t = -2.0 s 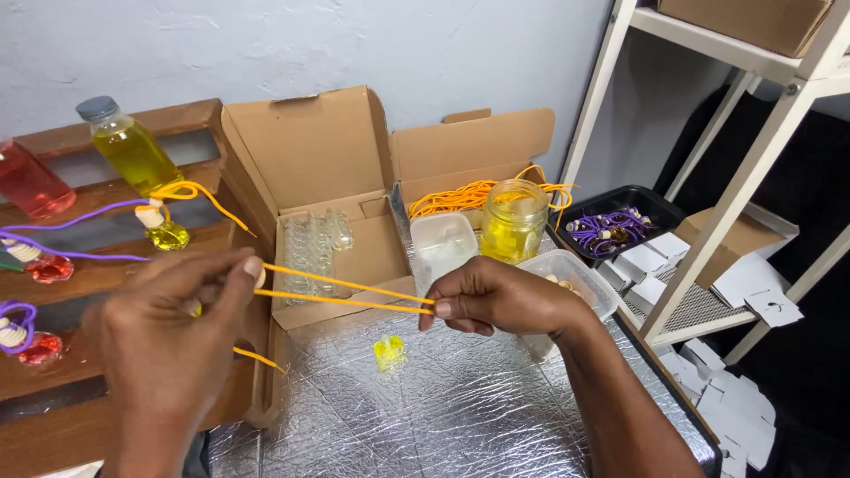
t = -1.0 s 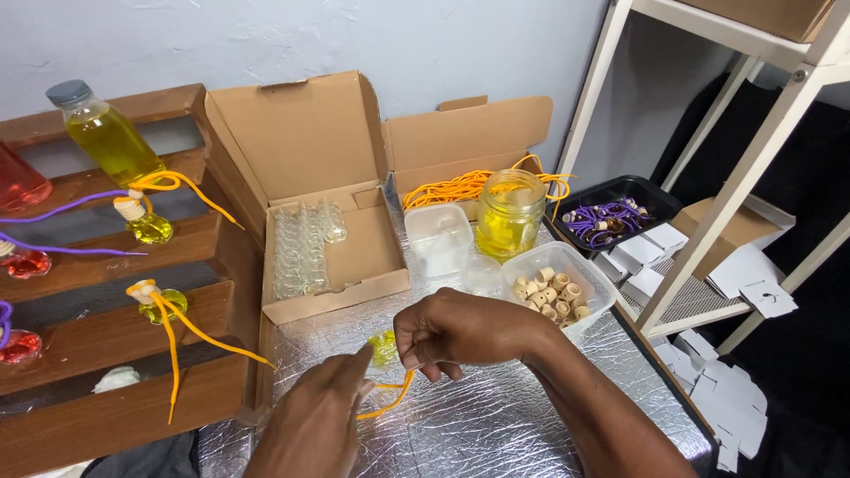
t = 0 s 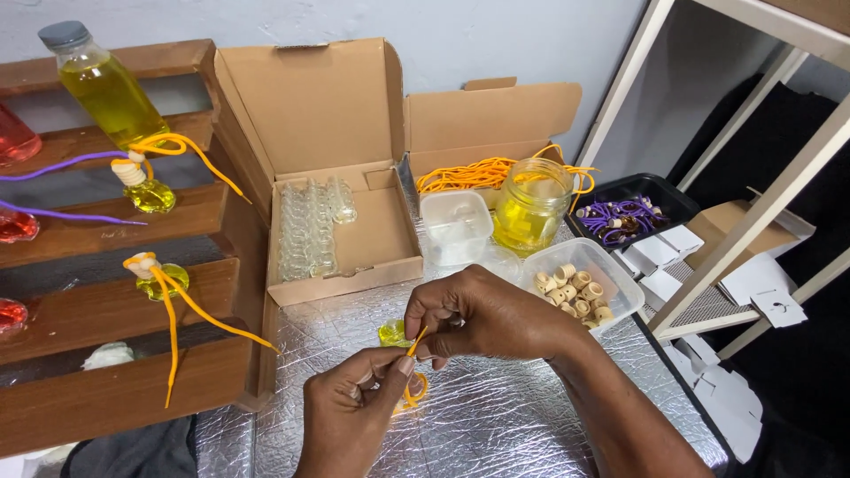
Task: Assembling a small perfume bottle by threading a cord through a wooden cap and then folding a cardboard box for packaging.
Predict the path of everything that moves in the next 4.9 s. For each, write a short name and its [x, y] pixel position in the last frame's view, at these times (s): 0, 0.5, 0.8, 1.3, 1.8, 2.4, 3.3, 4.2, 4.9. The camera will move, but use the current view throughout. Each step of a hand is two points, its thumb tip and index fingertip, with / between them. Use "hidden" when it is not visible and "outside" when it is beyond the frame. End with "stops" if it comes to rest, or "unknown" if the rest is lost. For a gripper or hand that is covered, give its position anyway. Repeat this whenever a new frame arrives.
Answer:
orange cord: [414, 389] [408, 397] [407, 408] [404, 420] [407, 434] [430, 463] stops
wooden bottle cap: [398, 405] [394, 409] [390, 420] [382, 429] hidden hidden hidden hidden hidden
left hand: [409, 364]/[415, 363] [407, 365]/[414, 359] [411, 366]/[418, 365] [415, 369]/[423, 380] [413, 371]/[422, 368] [446, 411]/[445, 419] [446, 405]/[445, 416] stops
right hand: [417, 355]/[410, 347] [420, 349]/[407, 340] [420, 349]/[402, 346] [406, 347]/[401, 351] [406, 347]/[411, 358] [570, 305]/[555, 319] [579, 315]/[590, 319] [563, 307]/[553, 303] [554, 313]/[543, 308]

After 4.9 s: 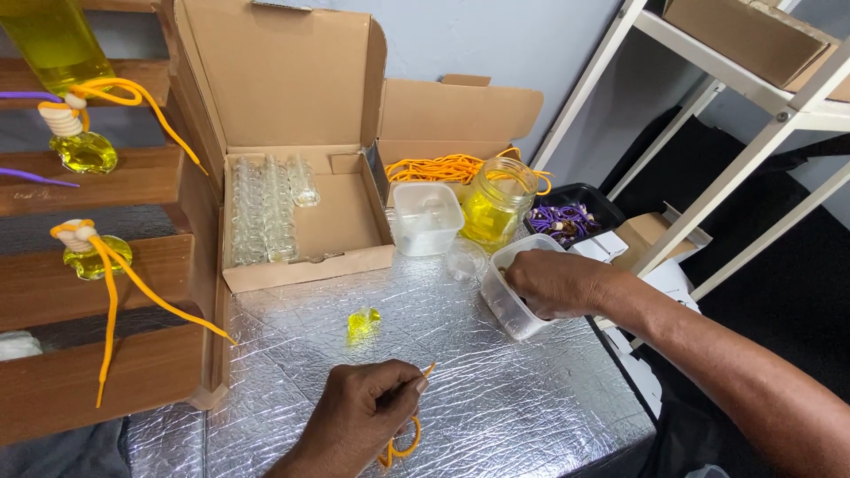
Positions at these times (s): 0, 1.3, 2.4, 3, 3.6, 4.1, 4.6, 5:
small wooden bead: hidden hidden hidden hidden [455, 327] [424, 347] [422, 353] [416, 359]
right hand: [517, 303]/[505, 298] [526, 306]/[511, 310] [527, 301]/[517, 296] [519, 304]/[507, 299] [463, 336]/[455, 331] [431, 350]/[419, 351] [427, 358]/[417, 355] [425, 358]/[415, 359]

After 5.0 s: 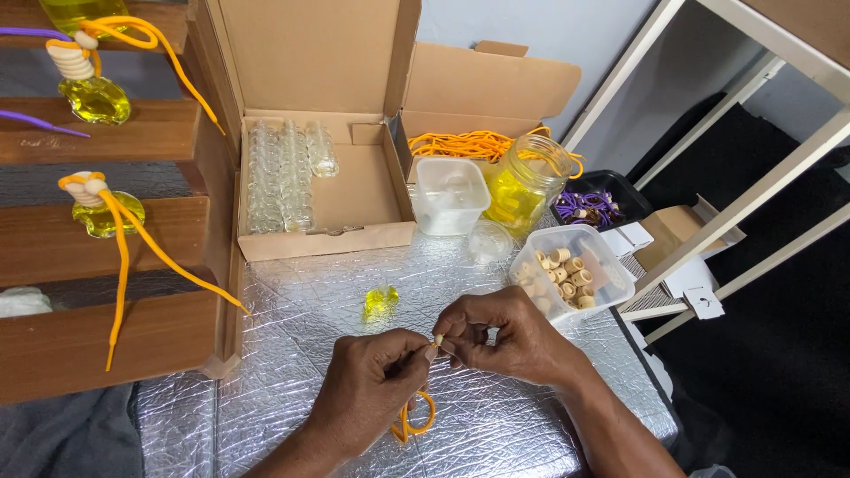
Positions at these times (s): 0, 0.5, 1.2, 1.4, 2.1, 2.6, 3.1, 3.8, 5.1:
orange cord: [414, 420] [413, 413] [548, 315] [542, 324] [450, 328] [459, 312] [472, 314] [478, 312] [472, 331]
wooden bottle cap: hidden hidden [421, 371] [415, 366] [426, 346] [420, 328] [423, 330] [429, 330] [418, 332]
small wooden bead: [438, 340] [429, 337] [437, 365] [433, 356] [438, 335] [435, 318] [442, 321] [444, 317] [432, 330]
left hand: [433, 356]/[429, 372] [433, 351]/[430, 321] [444, 373]/[445, 374] [441, 365]/[441, 367] [441, 359]/[441, 336] [427, 337]/[434, 323] [430, 342]/[439, 312] [433, 344]/[438, 309] [431, 345]/[431, 330]
right hand: [448, 339]/[437, 340] [441, 335]/[432, 333] [676, 256]/[675, 270] [656, 292]/[652, 302] [446, 328]/[437, 331] [448, 317]/[439, 318] [447, 323]/[444, 320] [449, 319]/[444, 313] [439, 339]/[432, 326]

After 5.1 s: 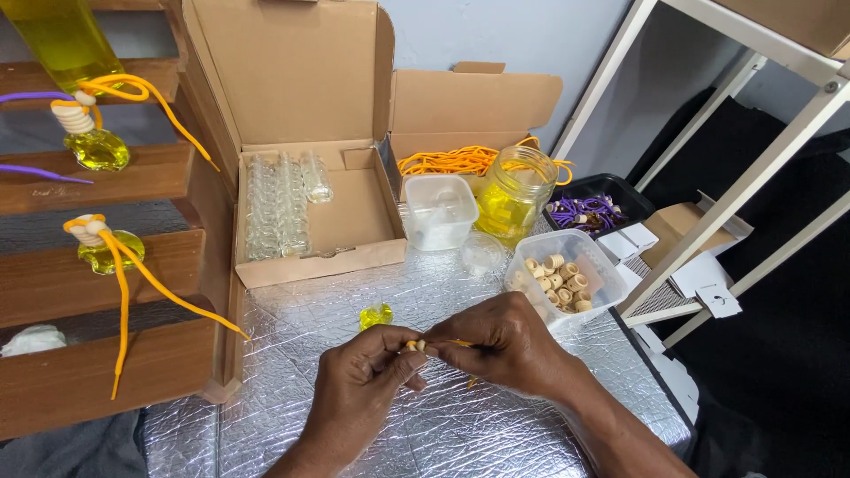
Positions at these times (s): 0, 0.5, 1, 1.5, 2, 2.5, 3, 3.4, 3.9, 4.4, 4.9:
orange cord: [461, 344] [471, 383] [421, 341] [477, 406] [455, 362] [400, 338] [390, 340] [376, 360] [426, 380] [417, 342] [415, 349]
wooden bottle cap: [410, 348] [415, 350] [420, 352] [426, 354] [407, 301] [382, 301] [376, 304] [371, 307] [372, 309] [378, 302] [371, 312]
small wooden bead: [421, 345] hidden hidden hidden hidden hidden hidden hidden hidden [392, 290] [389, 297]
left hand: [424, 360]/[423, 345] [421, 358]/[421, 325] [421, 351]/[429, 347] [423, 356]/[399, 335] [390, 329]/[362, 288] [386, 328]/[372, 302] [389, 330]/[379, 319] [385, 324]/[381, 315] [370, 326]/[375, 312] [368, 314]/[383, 314] [366, 313]/[386, 326]
right hand: [425, 353]/[418, 341] [425, 338]/[426, 336] [423, 333]/[437, 339] [422, 372]/[395, 343] [402, 308]/[397, 298] [393, 306]/[383, 309] [396, 309]/[352, 313] [364, 321]/[366, 304] [377, 314]/[373, 314] [382, 303]/[372, 296] [378, 309]/[363, 299]

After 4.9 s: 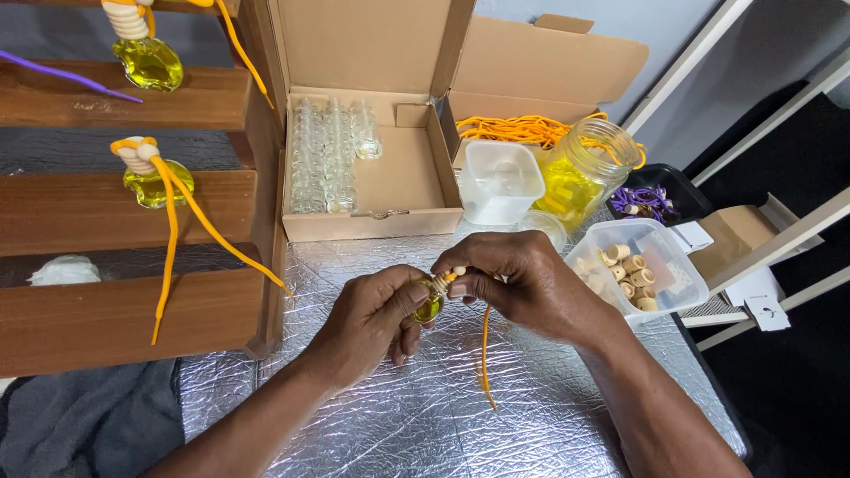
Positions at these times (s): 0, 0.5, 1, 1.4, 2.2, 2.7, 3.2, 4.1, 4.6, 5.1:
orange cord: [485, 332] [483, 340] [485, 349] [478, 373] [512, 371] [496, 362] [519, 366] hidden hidden hidden
left hand: [425, 285]/[441, 301] [411, 281]/[437, 296] [409, 284]/[430, 301] [436, 300]/[432, 311] [426, 293]/[439, 300] [431, 315]/[435, 304] [427, 302]/[436, 298] [424, 301]/[433, 288] [435, 314]/[438, 315] [444, 318]/[432, 317]
right hand: [447, 283]/[430, 269] [443, 284]/[424, 271] [442, 288]/[425, 274] [433, 274]/[469, 303] [434, 289]/[461, 294] [432, 268]/[456, 292] [442, 285]/[440, 274] [433, 284]/[456, 284] [438, 293]/[463, 292] [428, 271]/[463, 301]

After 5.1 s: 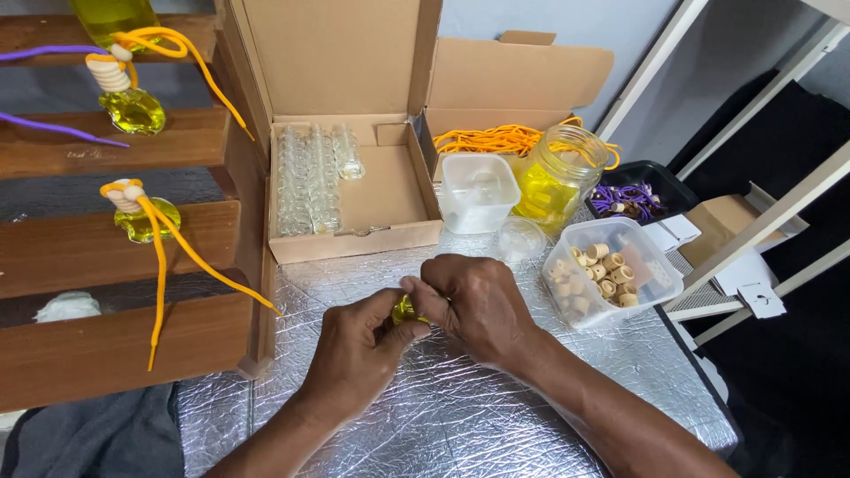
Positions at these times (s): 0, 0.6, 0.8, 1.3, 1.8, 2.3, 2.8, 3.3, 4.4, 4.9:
orange cord: hidden [426, 285] [444, 271] [420, 287] [439, 280] [456, 298] [409, 305] [443, 334] [403, 288] [404, 284]
wooden bottle cap: hidden [412, 285] [422, 299] [406, 294] [390, 264] [393, 279] [396, 296] [413, 290] [395, 278] [399, 277]
small wooden bead: hidden hidden [435, 281] [423, 279] [409, 276] [414, 294] hidden hidden hidden hidden
small yellow perfume bottle: [408, 311] [408, 307] [413, 316] [411, 315] [394, 292] [389, 311] [387, 325] [398, 310] [382, 299] [385, 301]
left hand: [429, 327]/[418, 326] [404, 308]/[423, 300] [414, 320]/[430, 318] [406, 315]/[421, 318] [389, 295]/[412, 287] [384, 288]/[417, 301] [385, 299]/[399, 340] [432, 321]/[421, 290] [406, 301]/[391, 280] [417, 298]/[392, 297]
right hand: [406, 283]/[444, 309] [428, 264]/[439, 288] [449, 244]/[469, 272] [425, 261]/[432, 286] [423, 279]/[429, 296] [412, 305]/[411, 285] [412, 311]/[395, 276] [409, 296]/[405, 290] [397, 303]/[413, 295] [409, 294]/[422, 304]

